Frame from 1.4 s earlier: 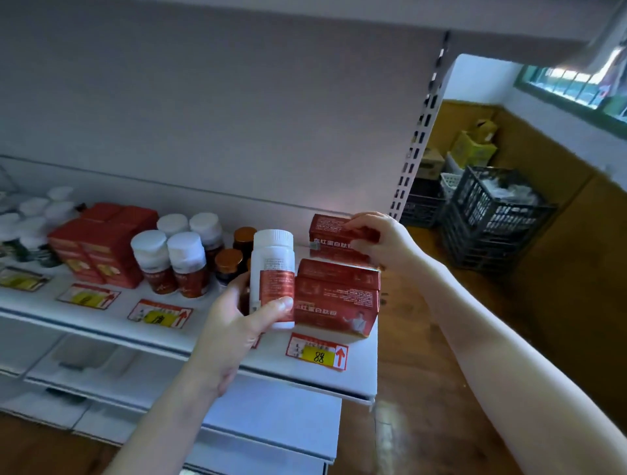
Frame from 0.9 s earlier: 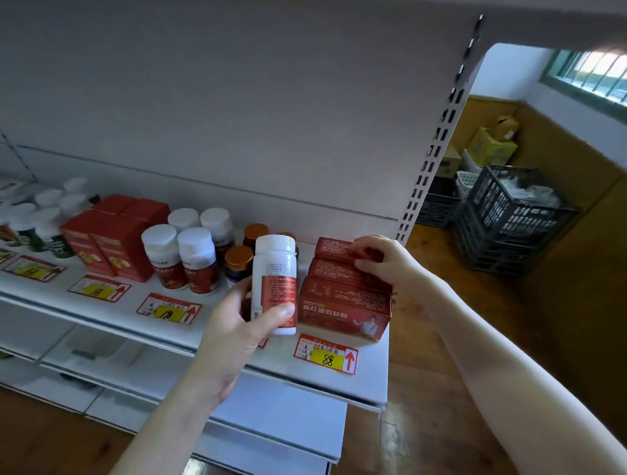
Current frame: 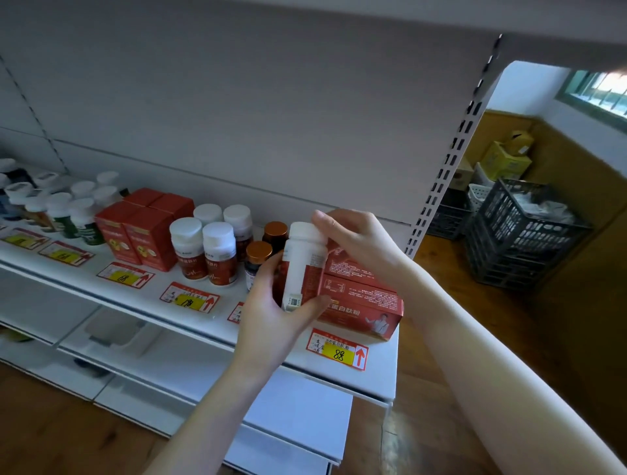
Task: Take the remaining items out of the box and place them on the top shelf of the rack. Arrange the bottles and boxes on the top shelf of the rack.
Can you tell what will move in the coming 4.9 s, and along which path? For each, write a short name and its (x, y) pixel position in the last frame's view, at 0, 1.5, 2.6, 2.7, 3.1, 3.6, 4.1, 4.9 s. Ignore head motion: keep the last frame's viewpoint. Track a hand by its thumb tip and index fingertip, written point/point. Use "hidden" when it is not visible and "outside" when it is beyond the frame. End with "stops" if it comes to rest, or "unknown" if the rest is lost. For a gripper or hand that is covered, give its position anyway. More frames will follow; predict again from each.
white bottle with red label: (302, 268) (133, 245) (208, 191) (208, 194) (211, 199) (213, 200) (208, 198) hidden
left hand: (332, 296)/(305, 256) (169, 280)/(157, 247) (162, 309)/(160, 301) (163, 310)/(162, 304) (166, 318)/(163, 304) (165, 318)/(159, 301) (123, 301)/(122, 286) outside
right hand: (312, 212)/(311, 229) (155, 206)/(158, 201) (213, 178)/(221, 171) (213, 185)/(222, 179) (215, 196)/(226, 192) (219, 192)/(229, 189) (140, 176)/(149, 175) outside

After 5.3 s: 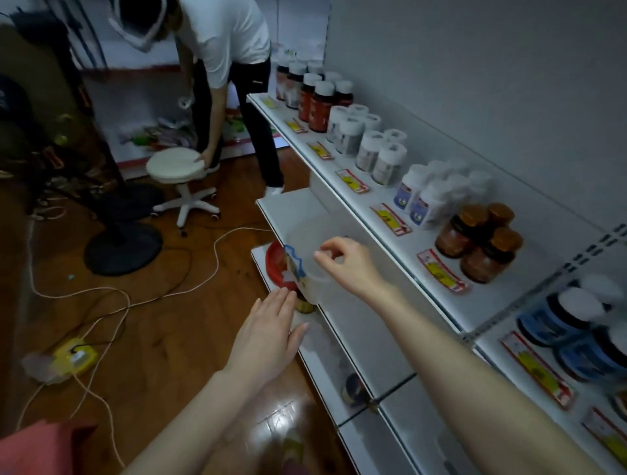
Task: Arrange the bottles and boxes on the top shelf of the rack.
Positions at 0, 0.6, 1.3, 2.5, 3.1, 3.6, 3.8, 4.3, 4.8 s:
white bottle with red label: hidden hidden (327, 229) (348, 256) (337, 247) (351, 244) stops
left hand: (313, 314)/(298, 276) (283, 221)/(283, 206) (285, 224)/(286, 224) (305, 226)/(315, 221) (308, 233)/(311, 228) (332, 248)/(335, 238) (336, 252)/(336, 239) (336, 255)/(333, 239) (341, 245)/(335, 244)
right hand: (314, 251)/(319, 248) (303, 214)/(309, 215) (312, 240)/(327, 243) (336, 254)/(349, 264) (336, 250)/(349, 246) (349, 249)/(360, 242) stops

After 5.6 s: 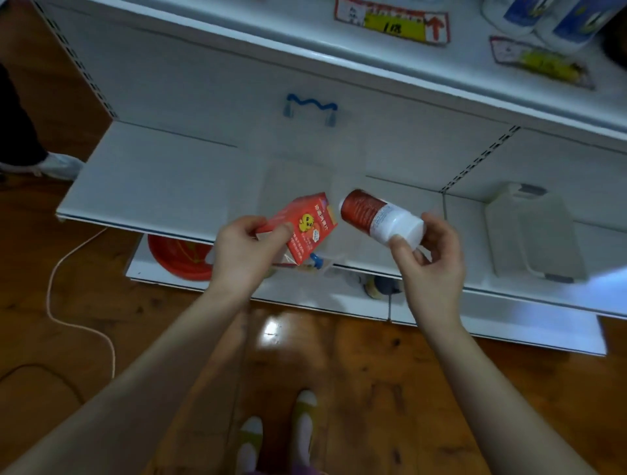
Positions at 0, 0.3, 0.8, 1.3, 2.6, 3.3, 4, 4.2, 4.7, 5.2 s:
white bottle with red label: (380, 219) (432, 262) outside hidden outside outside outside outside outside hidden
red box with yellow cartoon chick: (300, 228) (306, 283) outside hidden outside outside outside outside outside outside
left hand: (286, 217)/(270, 212) (277, 276)/(277, 279) (617, 309)/outside unknown
right hand: (395, 236)/(420, 214) (463, 279)/(498, 242) unknown

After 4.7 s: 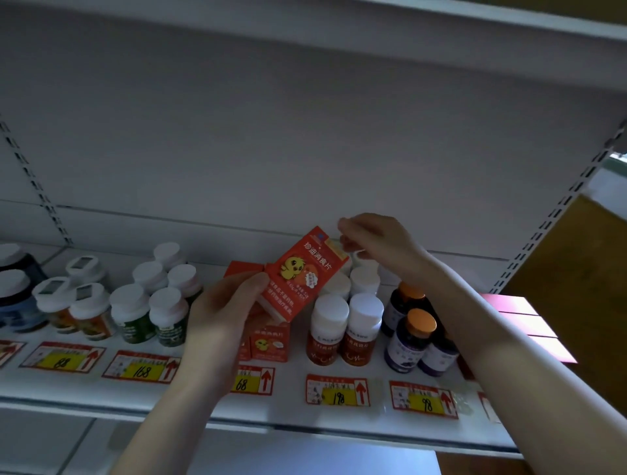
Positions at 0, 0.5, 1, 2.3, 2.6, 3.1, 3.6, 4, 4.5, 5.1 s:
red box with yellow cartoon chick: (302, 273) (260, 269) (149, 333) (248, 229) (248, 234) (248, 259) (249, 257) (248, 258) (246, 253) (246, 253)
left hand: (263, 276)/(270, 277) (216, 281)/(220, 290) (117, 345)/(108, 347) (208, 420)/(200, 405) (207, 414)/(197, 395) (207, 413)/(196, 392) (206, 412)/(195, 386) (207, 410)/(195, 384) (225, 440)/(215, 404) outside
right hand: (338, 218)/(335, 231) (275, 224)/(267, 238) (176, 269)/(188, 265) (254, 208)/(259, 199) (253, 219)/(259, 209) (253, 257)/(256, 243) (252, 256)/(256, 238) (256, 254)/(253, 240) (265, 251)/(263, 250) (440, 399)/(427, 386)

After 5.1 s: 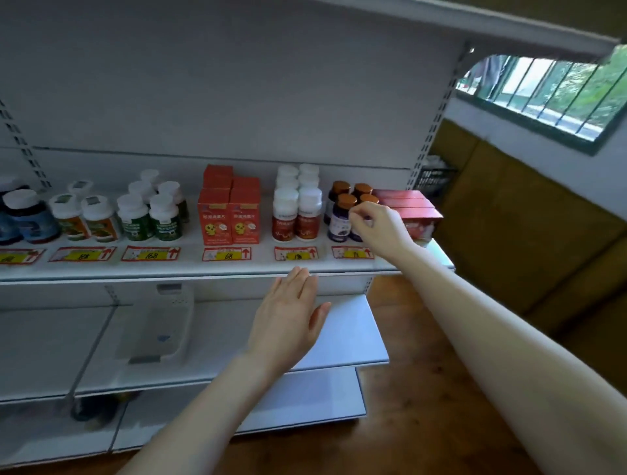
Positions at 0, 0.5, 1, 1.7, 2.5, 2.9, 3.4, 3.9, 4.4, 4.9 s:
left hand: (322, 305)/(307, 292) (421, 242)/(401, 216) (417, 207)/(398, 187) (397, 192)/(383, 186) (389, 199)/(380, 196) (390, 199)/(381, 197) (399, 194)/(388, 190) (383, 192)/(369, 188) (352, 204)/(346, 197) (348, 201)/(345, 203)
right hand: (353, 215)/(347, 216) (464, 203)/(456, 202) (444, 191)/(440, 189) (423, 189)/(419, 188) (417, 194)/(414, 192) (416, 194)/(414, 192) (426, 185)/(417, 191) (401, 156)/(400, 171) (368, 202)/(371, 193) (364, 208)/(364, 198)

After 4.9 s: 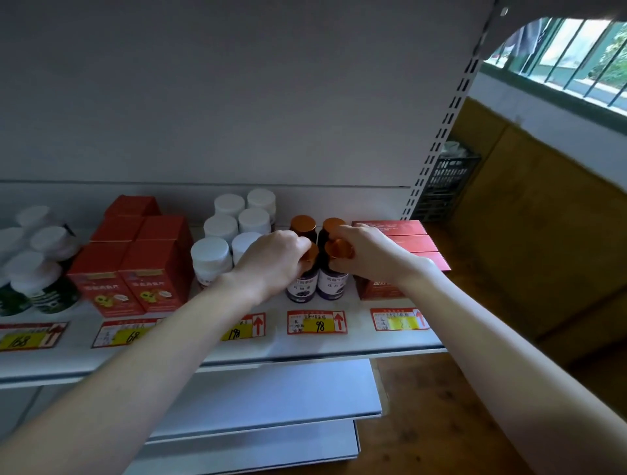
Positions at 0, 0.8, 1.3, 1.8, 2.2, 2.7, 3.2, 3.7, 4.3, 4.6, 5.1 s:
white bottle with red label: (212, 261) (212, 261) (212, 261) (220, 274) stops
white bottle with red label: (246, 247) (246, 247) (246, 247) (253, 269) stops
left hand: (305, 254)/(304, 253) (310, 224)/(302, 224) (260, 171)/(256, 160) (227, 265)/(201, 255) (226, 265)/(194, 256) (239, 228)/(222, 216) (229, 221)/(213, 218) (239, 197)/(224, 187) (234, 203)/(218, 200) (235, 205)/(219, 200) (224, 177)/(221, 182)
right hand: (330, 263)/(332, 244) (322, 228)/(324, 214) (295, 220)/(300, 215) (238, 256)/(245, 225) (239, 263)/(245, 232) (238, 220)/(251, 203) (237, 225)/(244, 210) (250, 200)/(261, 187) (247, 207)/(253, 192) (246, 202)/(251, 191) (250, 193)/(253, 192)

